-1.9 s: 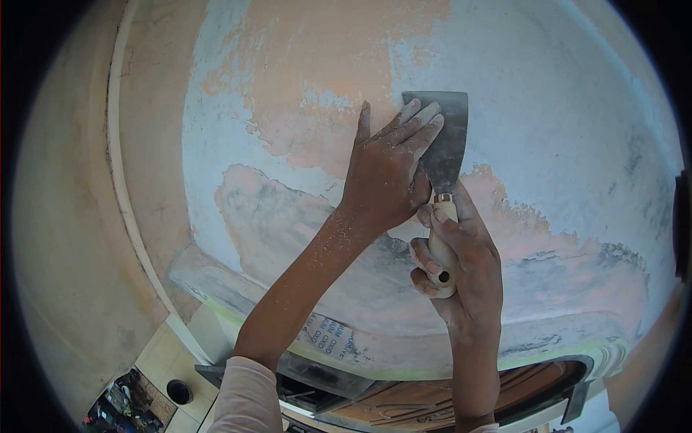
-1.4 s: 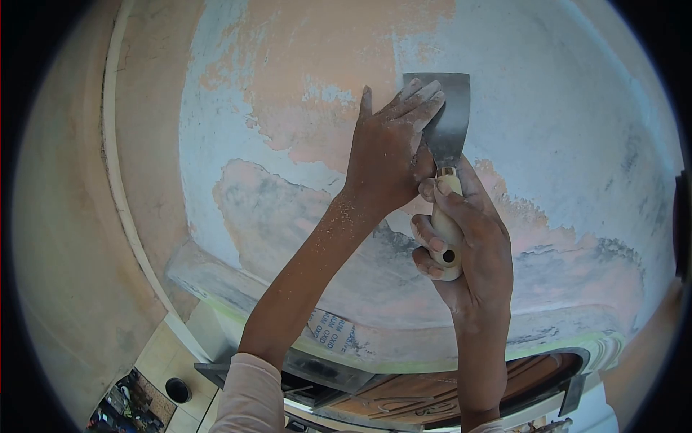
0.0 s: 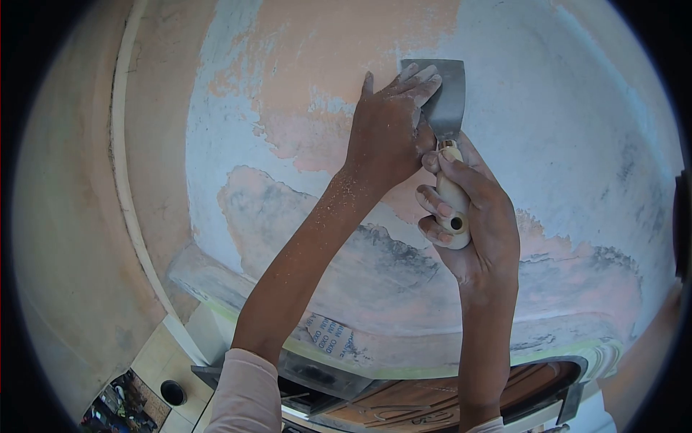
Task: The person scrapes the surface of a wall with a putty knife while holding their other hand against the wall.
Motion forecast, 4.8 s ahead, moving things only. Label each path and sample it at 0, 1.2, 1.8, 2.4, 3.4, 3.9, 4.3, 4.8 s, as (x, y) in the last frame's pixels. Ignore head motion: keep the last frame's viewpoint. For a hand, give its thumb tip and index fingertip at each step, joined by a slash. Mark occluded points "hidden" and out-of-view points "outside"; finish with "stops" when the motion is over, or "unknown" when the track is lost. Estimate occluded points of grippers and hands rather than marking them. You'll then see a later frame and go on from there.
metal putty knife with cream handle: (447, 143) (463, 148) (472, 151) (471, 147) (468, 148) (473, 131) (471, 146) (469, 88)
left hand: (414, 130)/(437, 86) (429, 133)/(459, 92) (440, 132)/(459, 93) (437, 128)/(457, 86) (439, 123)/(455, 83) (444, 115)/(460, 76) (442, 111)/(457, 72) (438, 82)/(450, 47)
right hand: (446, 164)/(433, 137) (465, 168)/(450, 144) (478, 166)/(460, 145) (479, 162)/(462, 142) (475, 155)/(459, 134) (480, 144)/(463, 124) (477, 140)/(465, 135) (472, 98)/(458, 85)

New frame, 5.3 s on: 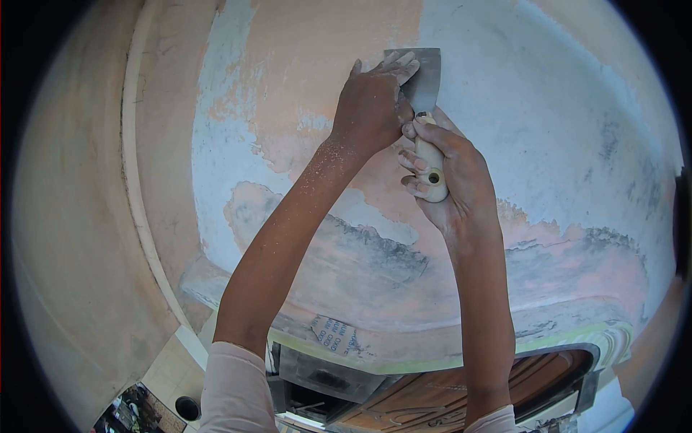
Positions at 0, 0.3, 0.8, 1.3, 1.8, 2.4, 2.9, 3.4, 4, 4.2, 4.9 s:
metal putty knife with cream handle: (424, 116) (420, 116) (404, 230) (401, 230) (391, 215) (390, 211) (388, 214) (387, 225) (387, 226) (383, 205) (382, 218)
left hand: (400, 92)/(409, 60) (396, 86)/(407, 57) (381, 211)/(405, 172) (378, 205)/(399, 165) (373, 196)/(395, 155) (369, 193)/(393, 152) (365, 190)/(390, 152) (363, 194)/(387, 153) (363, 197)/(389, 158) (362, 185)/(384, 144) (359, 190)/(381, 150)
right hand: (418, 111)/(410, 108) (411, 109)/(404, 107) (399, 248)/(394, 224) (397, 238)/(390, 217) (386, 233)/(383, 209) (383, 230)/(380, 208) (379, 229)/(377, 206) (378, 235)/(377, 208) (378, 234)/(376, 211) (375, 223)/(372, 200) (372, 228)/(370, 204)

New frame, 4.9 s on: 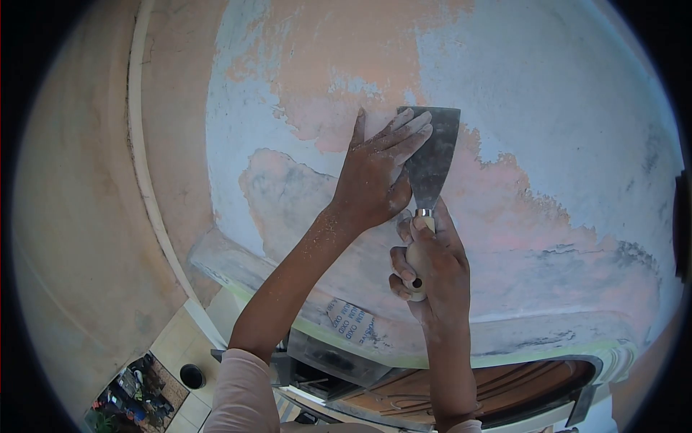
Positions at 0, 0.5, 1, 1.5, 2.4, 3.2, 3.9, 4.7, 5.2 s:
metal putty knife with cream handle: (425, 202) (426, 182) (423, 190) (424, 197) (412, 196) (409, 198) (394, 189) (402, 205) (401, 205)
left hand: (399, 166)/(428, 123) (394, 157)/(429, 111) (393, 159)/(424, 113) (398, 160)/(421, 115) (382, 156)/(410, 113) (379, 159)/(406, 116) (372, 159)/(396, 114) (384, 187)/(399, 146) (389, 169)/(394, 124)
right hand: (416, 215)/(412, 185) (420, 203)/(416, 174) (415, 205)/(412, 176) (415, 207)/(412, 178) (402, 208)/(400, 180) (397, 206)/(393, 180) (379, 206)/(379, 179) (389, 216)/(386, 197) (387, 221)/(386, 195)

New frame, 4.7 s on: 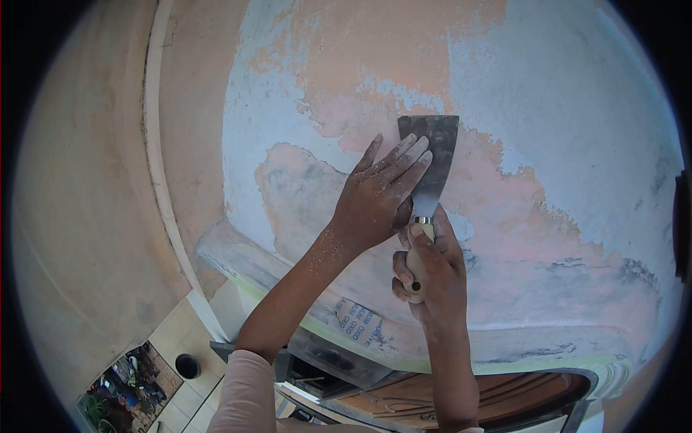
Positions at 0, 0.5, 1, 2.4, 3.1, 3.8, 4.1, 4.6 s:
metal putty knife with cream handle: (425, 210) (424, 210) (420, 207) (432, 204) (429, 190) (428, 201) (426, 197) (441, 198)
left hand: (407, 191)/(426, 151) (413, 173)/(422, 129) (409, 178)/(424, 136) (419, 177)/(432, 128) (413, 170)/(429, 121) (407, 167)/(425, 119) (405, 164)/(426, 116) (426, 172)/(444, 125)
right hand: (415, 221)/(411, 201) (412, 226)/(410, 199) (410, 222)/(406, 199) (437, 210)/(424, 187) (440, 200)/(422, 181) (438, 202)/(419, 185) (436, 198)/(418, 185) (452, 208)/(431, 196)

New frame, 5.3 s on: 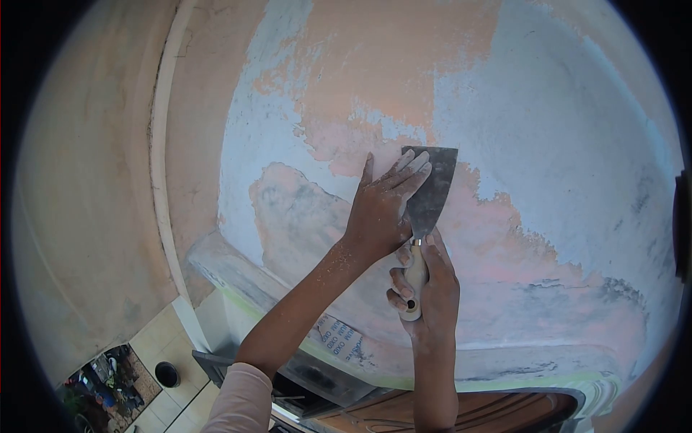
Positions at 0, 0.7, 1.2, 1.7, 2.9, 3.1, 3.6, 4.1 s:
metal putty knife with cream handle: (419, 233) (421, 232) (417, 219) (417, 221) (420, 196) (421, 209) (422, 214) (419, 176)
left hand: (410, 209)/(427, 162) (415, 210)/(426, 160) (419, 197)/(427, 153) (416, 201)/(424, 156) (407, 176)/(426, 136) (412, 179)/(430, 140) (408, 176)/(428, 139) (401, 160)/(423, 116)
right hand: (430, 238)/(413, 227) (431, 236)/(414, 223) (428, 229)/(411, 217) (429, 228)/(412, 220) (430, 206)/(414, 199) (431, 211)/(415, 203) (432, 211)/(417, 207) (431, 186)/(414, 179)

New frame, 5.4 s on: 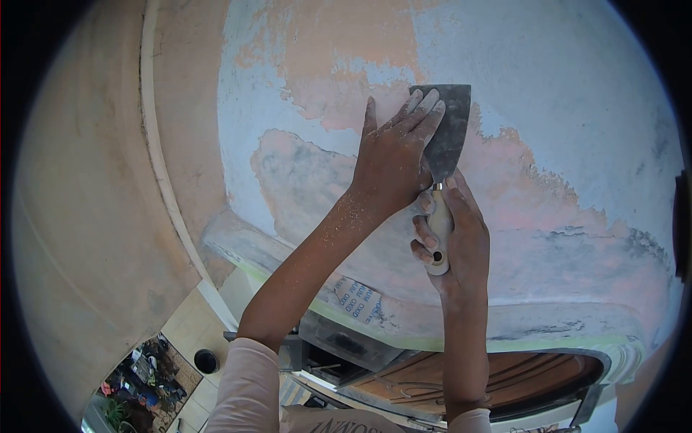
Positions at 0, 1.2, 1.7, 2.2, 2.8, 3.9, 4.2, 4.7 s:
metal putty knife with cream handle: (439, 179) (452, 169) (460, 181) (461, 181) (467, 187) (452, 168) (455, 169) (452, 151)
left hand: (422, 157)/(437, 105) (430, 146)/(449, 96) (439, 152)/(450, 99) (440, 153)/(448, 99) (448, 165)/(451, 108) (433, 145)/(443, 94) (431, 146)/(443, 94) (433, 136)/(442, 83)
right hand: (450, 182)/(430, 163) (466, 173)/(444, 158) (471, 179)/(451, 158) (471, 180)/(451, 162) (478, 187)/(458, 172) (465, 174)/(446, 158) (467, 171)/(447, 157) (467, 158)/(447, 147)

